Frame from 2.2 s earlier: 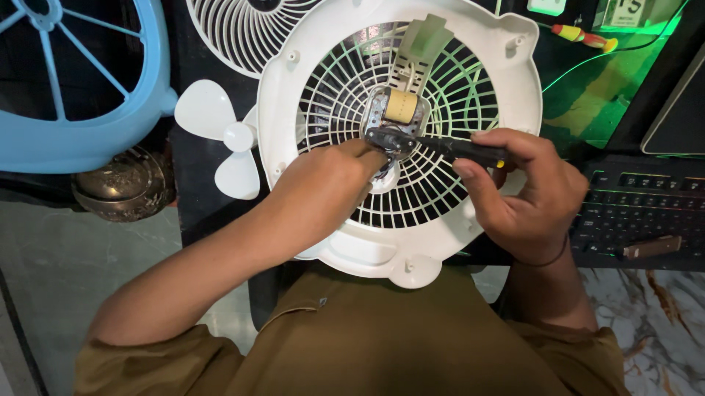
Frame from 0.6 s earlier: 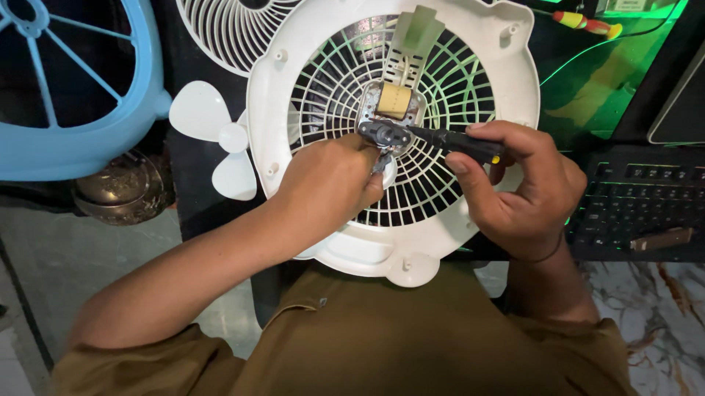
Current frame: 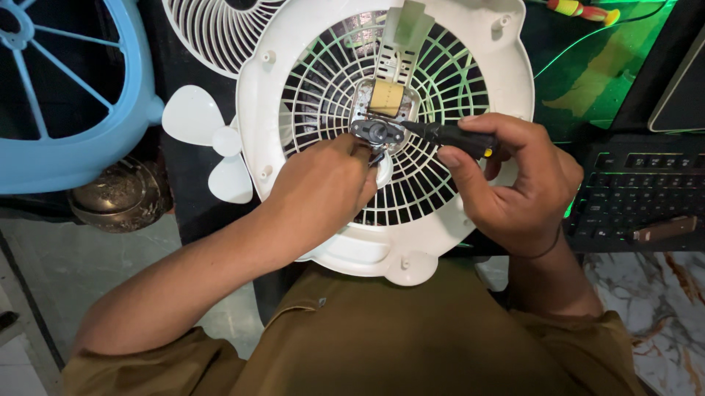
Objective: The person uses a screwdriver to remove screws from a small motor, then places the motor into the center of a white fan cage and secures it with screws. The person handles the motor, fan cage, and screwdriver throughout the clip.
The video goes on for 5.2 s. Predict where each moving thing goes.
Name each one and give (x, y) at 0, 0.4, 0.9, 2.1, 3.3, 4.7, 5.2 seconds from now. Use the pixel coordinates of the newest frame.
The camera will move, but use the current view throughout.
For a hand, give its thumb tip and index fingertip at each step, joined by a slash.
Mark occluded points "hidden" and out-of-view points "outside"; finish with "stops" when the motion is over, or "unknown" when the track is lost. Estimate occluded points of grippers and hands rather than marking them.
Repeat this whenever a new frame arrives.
black screwdriver with yellow mark: (446, 134) (447, 135) (474, 150) (430, 170) (414, 166) (426, 158) (408, 186)
left hand: (370, 177)/(357, 169) (369, 179)/(360, 167) (365, 179)/(358, 167) (367, 180)/(355, 169) (368, 183)/(354, 172) (361, 179)/(352, 170) (320, 175)/(330, 175)
right hand: (442, 146)/(475, 124) (442, 146)/(477, 129) (473, 149)/(498, 135) (420, 179)/(440, 160) (388, 187)/(361, 153) (448, 171)/(443, 159) (415, 207)/(421, 180)

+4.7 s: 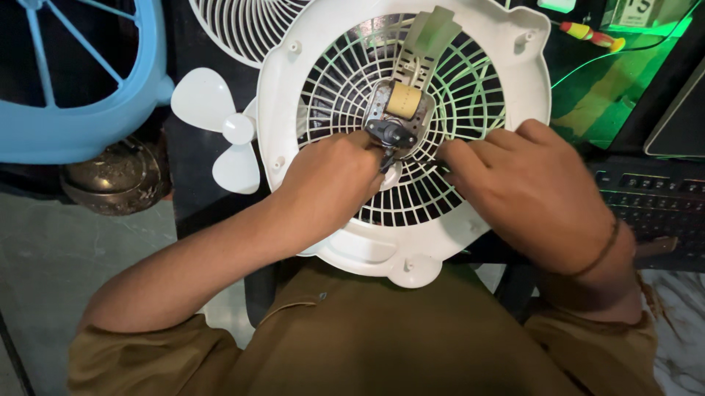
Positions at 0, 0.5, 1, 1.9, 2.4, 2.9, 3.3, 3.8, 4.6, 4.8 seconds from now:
black screwdriver with yellow mark: (443, 163) (427, 188) (403, 200) (391, 201) (383, 196) (381, 198) (379, 193) (377, 192) hidden hidden
left hand: (375, 179)/(367, 170) (336, 172)/(346, 172) (339, 172)/(340, 175) (341, 171)/(346, 171) (336, 170)/(339, 171) (343, 164)/(347, 164) (344, 163)/(350, 165) (346, 162)/(355, 162) (347, 162)/(357, 164) (347, 161)/(350, 163)
right hand: (464, 177)/(460, 164) (432, 209)/(441, 183) (412, 224)/(408, 200) (414, 220)/(392, 196) (402, 219)/(388, 191) (401, 220)/(386, 190) (399, 210)/(390, 189) (395, 214)/(389, 193) (393, 210)/(373, 190) (405, 204)/(374, 193)

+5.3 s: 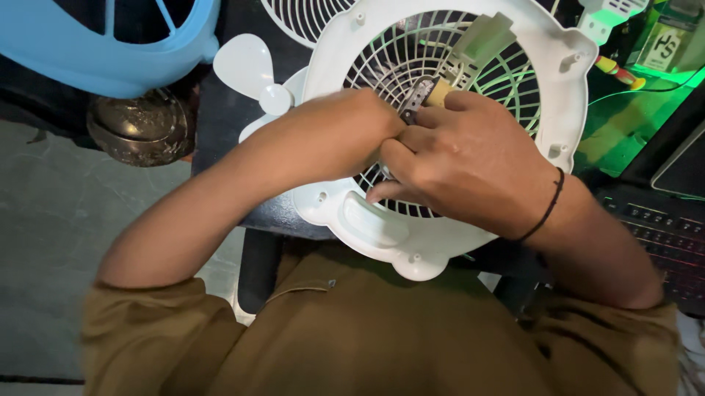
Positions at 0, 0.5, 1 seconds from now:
left hand: (369, 149)/(374, 148) (378, 173)/(379, 157) (375, 169)/(386, 154)
right hand: (379, 200)/(413, 161) (394, 191)/(412, 157) (388, 181)/(433, 156)

